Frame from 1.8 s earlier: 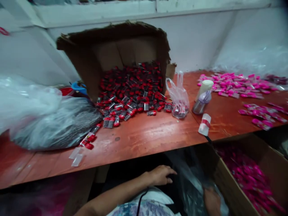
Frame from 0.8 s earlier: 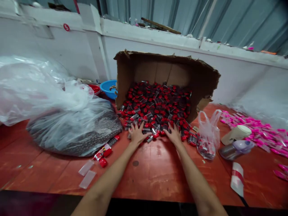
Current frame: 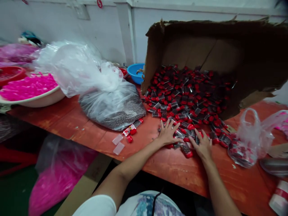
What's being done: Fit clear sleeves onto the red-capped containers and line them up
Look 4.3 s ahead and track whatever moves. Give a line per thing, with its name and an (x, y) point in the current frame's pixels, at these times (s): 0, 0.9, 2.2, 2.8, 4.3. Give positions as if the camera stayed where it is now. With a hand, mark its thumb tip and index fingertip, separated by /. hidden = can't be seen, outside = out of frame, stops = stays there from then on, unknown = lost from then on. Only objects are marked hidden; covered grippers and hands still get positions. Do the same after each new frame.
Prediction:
stack of red printed sleeves: (129, 130) (129, 131) (142, 154) (147, 160) (148, 164)
red-capped clear container: (186, 150) (188, 156) stops
left hand: (182, 142)/(179, 124) (128, 134)/(129, 130) (144, 157)/(143, 150) (149, 161)/(149, 152) (146, 160)/(147, 159)
right hand: (190, 138)/(195, 130) (164, 169)/(159, 164) (150, 159)/(151, 149) (153, 161)/(150, 154) (157, 165)/(152, 162)

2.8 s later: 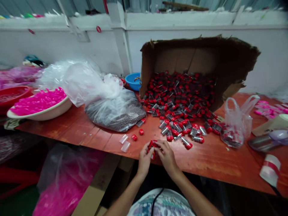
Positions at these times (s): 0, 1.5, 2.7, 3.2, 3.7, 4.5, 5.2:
stack of red printed sleeves: (153, 148) (154, 152) (153, 154) (164, 162) (162, 149) (164, 150) (161, 145)
red-capped clear container: (186, 143) (186, 143) (186, 143) (186, 143) (186, 143) (182, 143) (174, 149)
left hand: (154, 148)/(153, 142) (152, 148)/(153, 148) (141, 134)/(141, 133) (165, 159)/(167, 155) (169, 151)/(166, 148) (167, 145)/(166, 145) (165, 141)/(162, 141)
right hand: (157, 147)/(154, 142) (162, 151)/(157, 149) (158, 151)/(154, 151) (163, 150)/(158, 151) (173, 152)/(173, 147) (190, 147)/(183, 142) (178, 148)/(174, 144)

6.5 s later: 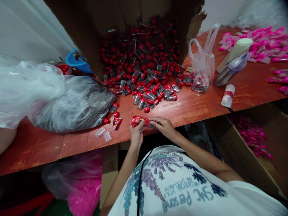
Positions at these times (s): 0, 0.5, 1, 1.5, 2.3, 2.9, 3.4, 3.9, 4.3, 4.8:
stack of red printed sleeves: (136, 122) (138, 121) (138, 122) (136, 123) (138, 122) (143, 122) (146, 123) (138, 126) (133, 127) (133, 125)
red-capped clear container: (150, 124) (151, 124) (148, 122) (150, 117) (151, 121) (152, 122) (183, 106) stops
red-capped clear container: (146, 108) (146, 108) (146, 108) (146, 108) (146, 108) (146, 108) (146, 108) (146, 108) (145, 112) (149, 124)
left hand: (144, 121)/(140, 118) (147, 121)/(144, 119) (149, 123)/(146, 120) (144, 121)/(141, 118) (149, 122)/(146, 119) (154, 123)/(151, 120) (150, 121)/(148, 119) (143, 124)/(140, 121) (137, 123)/(134, 123) (138, 120)/(136, 120)
right hand: (152, 123)/(148, 120) (153, 123)/(149, 120) (153, 123)/(149, 118) (157, 119)/(154, 116) (152, 126)/(155, 117) (154, 127)/(150, 119) (181, 111)/(180, 106) (148, 121)/(142, 117) (147, 113)/(142, 111) (147, 126)/(144, 121)

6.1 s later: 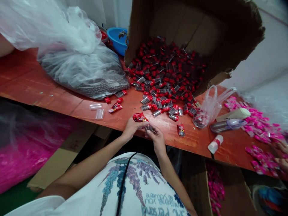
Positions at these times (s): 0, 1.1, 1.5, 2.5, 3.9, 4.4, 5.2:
stack of red printed sleeves: (139, 118) (144, 122) (146, 126) (140, 123) (138, 118) (139, 119) (142, 120)
red-capped clear container: (149, 126) (152, 126) (170, 126) (179, 129) stops
red-capped clear container: (158, 113) (158, 113) (158, 113) (158, 113) (149, 126) (150, 126) (154, 128)
left hand: (149, 124)/(145, 122) (152, 128)/(151, 125) (151, 127)/(151, 123) (146, 124)/(143, 120) (148, 122)/(144, 118) (150, 125)/(146, 116) (152, 129)/(149, 116)
right hand: (149, 131)/(149, 124) (153, 132)/(154, 126) (171, 131)/(173, 129) (150, 123)/(147, 119) (150, 131)/(149, 125) (152, 132)/(151, 125) (152, 132)/(153, 126)

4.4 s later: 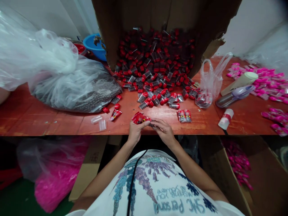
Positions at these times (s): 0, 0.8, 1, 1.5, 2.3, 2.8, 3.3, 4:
stack of red printed sleeves: (138, 119) (140, 120) (140, 119) (142, 119) (147, 121) (148, 123) (142, 120) (135, 121)
red-capped clear container: (150, 123) (154, 123) (155, 123) (156, 124) (156, 123) (176, 118) stops
red-capped clear container: hidden hidden hidden hidden hidden (156, 100) (156, 100) (153, 112)
left hand: (149, 122)/(144, 114) (152, 125)/(146, 114) (153, 124)/(149, 118) (153, 122)/(151, 119) (157, 125)/(154, 122) (153, 122)/(152, 118) (147, 119)/(144, 116) (138, 115)/(136, 115)
right hand: (154, 127)/(151, 122) (155, 128)/(154, 121) (155, 127)/(155, 120) (155, 127)/(155, 120) (156, 128)/(155, 119) (170, 122)/(171, 118) (151, 120)/(146, 114) (156, 115)/(154, 110)

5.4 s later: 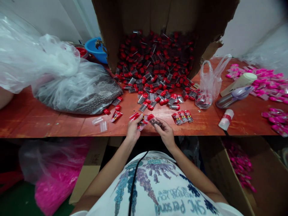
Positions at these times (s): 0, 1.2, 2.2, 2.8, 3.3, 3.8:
stack of red printed sleeves: (137, 120) (144, 119) (148, 121) (149, 122) (151, 124) (151, 124)
red-capped clear container: (154, 121) (157, 123) (158, 122) (157, 123) (160, 124) (172, 118)
left hand: (143, 115)/(141, 115) (154, 123)/(152, 121) (157, 122)/(155, 120) (157, 123)/(156, 122) (159, 126)/(158, 124) (157, 121)/(153, 119)
right hand: (156, 126)/(155, 118) (156, 126)/(156, 121) (161, 126)/(158, 121) (159, 129)/(158, 121) (160, 127)/(160, 126) (162, 125)/(162, 120)

